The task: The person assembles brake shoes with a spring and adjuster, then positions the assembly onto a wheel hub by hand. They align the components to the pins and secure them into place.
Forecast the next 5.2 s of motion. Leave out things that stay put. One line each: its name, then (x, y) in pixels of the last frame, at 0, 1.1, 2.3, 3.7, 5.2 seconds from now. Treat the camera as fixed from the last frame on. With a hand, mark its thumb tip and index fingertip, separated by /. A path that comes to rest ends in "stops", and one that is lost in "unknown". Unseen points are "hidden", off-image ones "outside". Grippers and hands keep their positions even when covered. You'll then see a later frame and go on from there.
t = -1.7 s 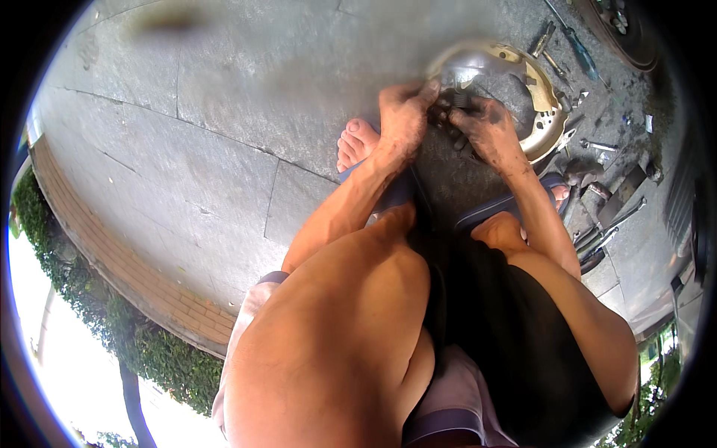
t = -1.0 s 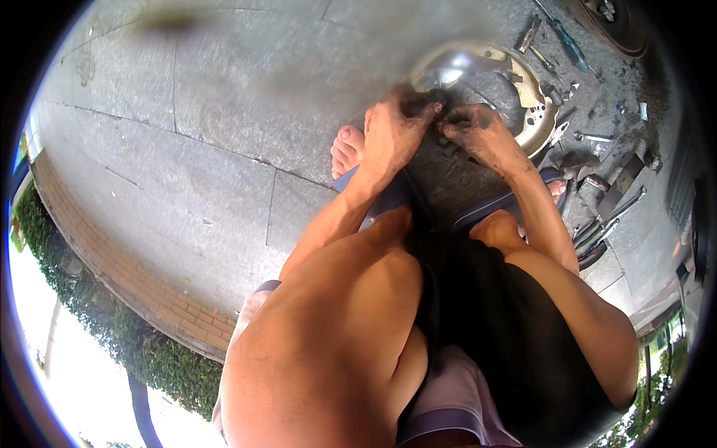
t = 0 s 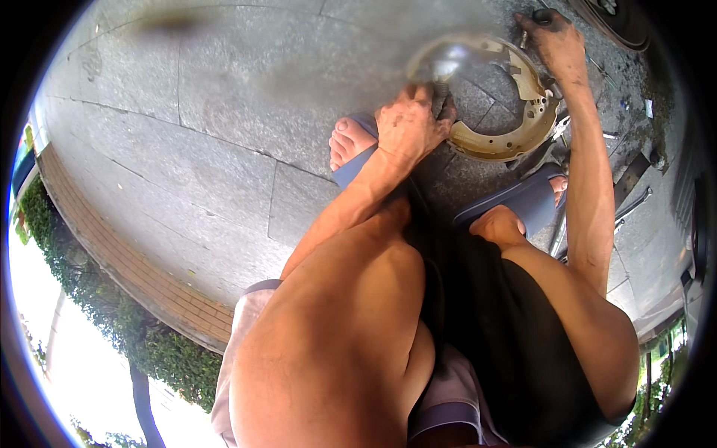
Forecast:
dark coil spring with hooked ends: (439, 99) (429, 101) hidden hidden (432, 123)
metal brake adjuster rod: (524, 36) (460, 78) hidden hidden (447, 112)
left hand: (448, 105)/(428, 92) (442, 104)/(428, 96) (435, 107)/(427, 114) (420, 126)/(406, 109) (439, 130)/(426, 135)
right hand: (519, 17)/(538, 16) (460, 68)/(476, 65) (455, 67)/(463, 83) (452, 78)/(460, 100) (458, 89)/(463, 102)

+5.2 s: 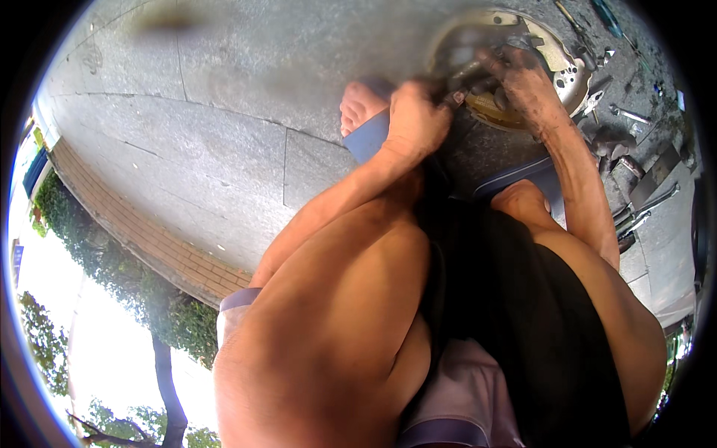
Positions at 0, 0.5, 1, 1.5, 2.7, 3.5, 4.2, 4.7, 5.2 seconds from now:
dark coil spring with hooked ends: (450, 87) (452, 86) (455, 84) hidden (455, 84) (454, 87) (464, 90) (466, 92) (471, 93)
metal brake adjuster rod: (466, 76) (465, 75) (471, 72) (459, 61) (466, 70) (461, 71) (471, 74) (476, 77) (482, 78)
left hand: (458, 95)/(444, 100) (456, 97)/(444, 91) (460, 97)/(450, 91) (444, 81)/(437, 77) (448, 82)/(459, 91) (451, 86)/(457, 100) (458, 92)/(459, 106) stops
right hand: (478, 51)/(485, 66) (478, 57)/(482, 66) (482, 53)/(487, 58) (470, 41)/(475, 56) (475, 51)/(485, 58) (467, 46)/(470, 57) (466, 47)/(489, 81) (483, 65)/(488, 63) (488, 54)/(495, 87)

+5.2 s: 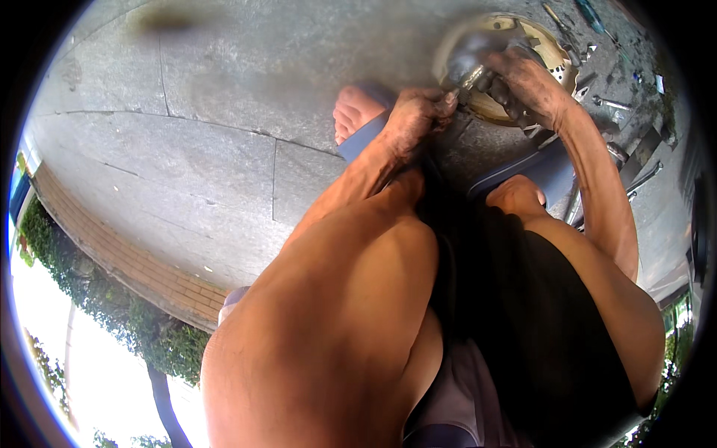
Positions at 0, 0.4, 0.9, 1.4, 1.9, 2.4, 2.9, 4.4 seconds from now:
dark coil spring with hooked ends: (460, 94) (457, 96) (455, 98) (448, 98) (448, 93) (450, 94) (453, 100) (451, 109)
metal brake adjuster rod: (472, 78) (469, 80) (467, 83) (465, 84) (465, 81) (469, 81) (469, 89) (464, 99)
left hand: (453, 96)/(453, 110) (451, 97)/(449, 112) (450, 99)/(450, 115) (453, 102)/(447, 108) (455, 99)/(454, 106) (457, 100)/(455, 105) (458, 105)/(455, 108) (462, 112)/(455, 118)
right hand: (478, 55)/(485, 87) (481, 51)/(485, 77) (481, 69)/(478, 79) (481, 63)/(483, 88) (480, 58)/(471, 77) (488, 54)/(481, 61) (478, 63)/(478, 77) (476, 84)/(487, 94)

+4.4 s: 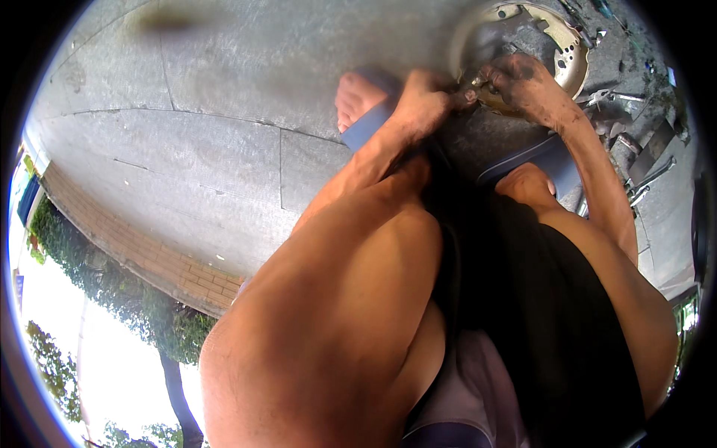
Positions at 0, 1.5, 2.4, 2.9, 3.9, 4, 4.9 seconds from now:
brake shoe with steel lever: (512, 12) outside outside outside outside outside outside
brass-coloured brake shoe with holes: (515, 110) (540, 112) (526, 89) (518, 100) stops
dark coil spring with hooked ends: (459, 93) (404, 8) (417, 5) (418, 10) hidden hidden (480, 1)
metal brake adjuster rod: (473, 83) outside outside (434, 5) hidden hidden outside
left hand: (471, 97)/(464, 102) (408, 6)/(407, 10) (429, 7)/(426, 16) (430, 11)/(427, 25) outside/(440, 22) outside/(442, 18) (520, 26)/(496, 39)
right hand: (485, 67)/(497, 78) (513, 132)/(499, 104) (486, 118)/(484, 92) outside outside outside (597, 35)/outside

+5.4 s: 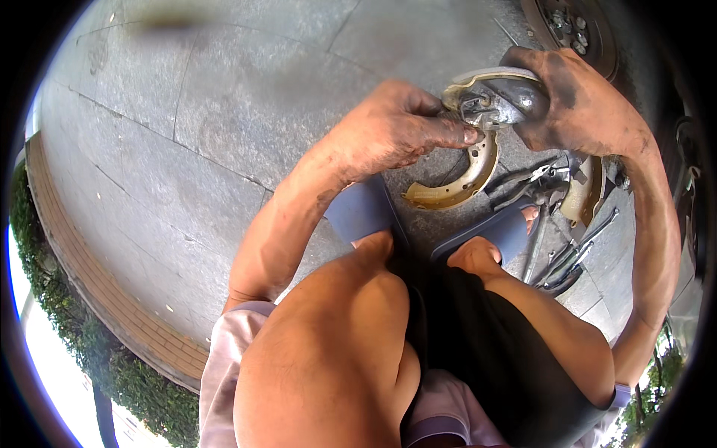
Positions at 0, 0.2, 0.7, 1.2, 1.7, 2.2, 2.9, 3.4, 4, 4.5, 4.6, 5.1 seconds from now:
brake shoe with steel lever: (524, 95) (524, 94) (525, 91) (522, 91) (523, 95) (532, 92) (540, 82) (539, 80) (576, 103) (584, 121) (588, 125) (568, 123)
dark coil spring with hooked ends: (450, 116) (448, 116) (448, 109) (445, 105) (452, 111) (465, 105) (459, 93) (465, 91) (489, 104) (505, 116) (511, 119) (486, 112)
metal brake adjuster rod: (470, 112) (469, 113) (462, 110) (431, 105) (438, 113) (447, 109) (443, 95) (448, 94) (466, 115) (475, 125) (483, 126) (462, 112)
left hand: (477, 137)/(446, 151) (468, 132)/(438, 152) (433, 118)/(425, 109) (422, 88)/(414, 114) (425, 96)/(415, 128) (432, 111)/(417, 129) (423, 84)/(419, 126) (432, 82)/(428, 127) (459, 134)/(444, 150) (468, 149)/(450, 154) (471, 149)/(451, 154) (457, 117)/(427, 142)
right hand: (535, 127)/(513, 83) (532, 126)/(507, 78) (537, 128)/(511, 65) (536, 128)/(515, 77) (537, 135)/(512, 84) (534, 128)/(520, 67) (537, 116)/(537, 50) (536, 117)/(538, 56) (553, 132)/(561, 55) (545, 137)/(569, 82) (545, 140)/(569, 87) (529, 146)/(548, 91)

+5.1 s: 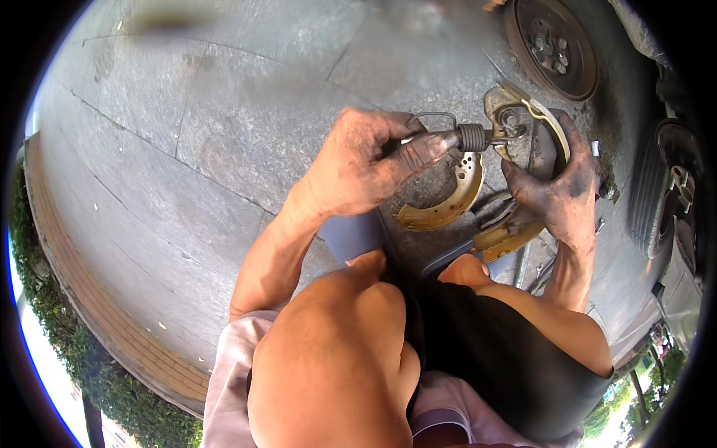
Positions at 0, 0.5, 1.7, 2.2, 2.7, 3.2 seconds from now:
brake shoe with steel lever: (547, 143) (525, 143) (520, 150) (527, 161) (517, 160) (494, 144)
dark coil spring with hooked ends: (472, 138) (466, 130) (451, 142) (466, 156) (465, 156) (447, 134)
metal brake adjuster rod: (450, 139) (448, 130) (429, 145) (442, 156) (442, 156) (431, 133)
left hand: (446, 144)/(419, 165) (445, 126)/(413, 165) (433, 151)/(422, 158) (441, 169)/(432, 161) (449, 170)/(436, 163) (438, 130)/(425, 151)
right hand: (511, 166)/(528, 116) (500, 159)/(511, 125) (494, 168)/(508, 126) (494, 170)/(512, 125) (483, 171)/(503, 128) (474, 159)/(482, 129)

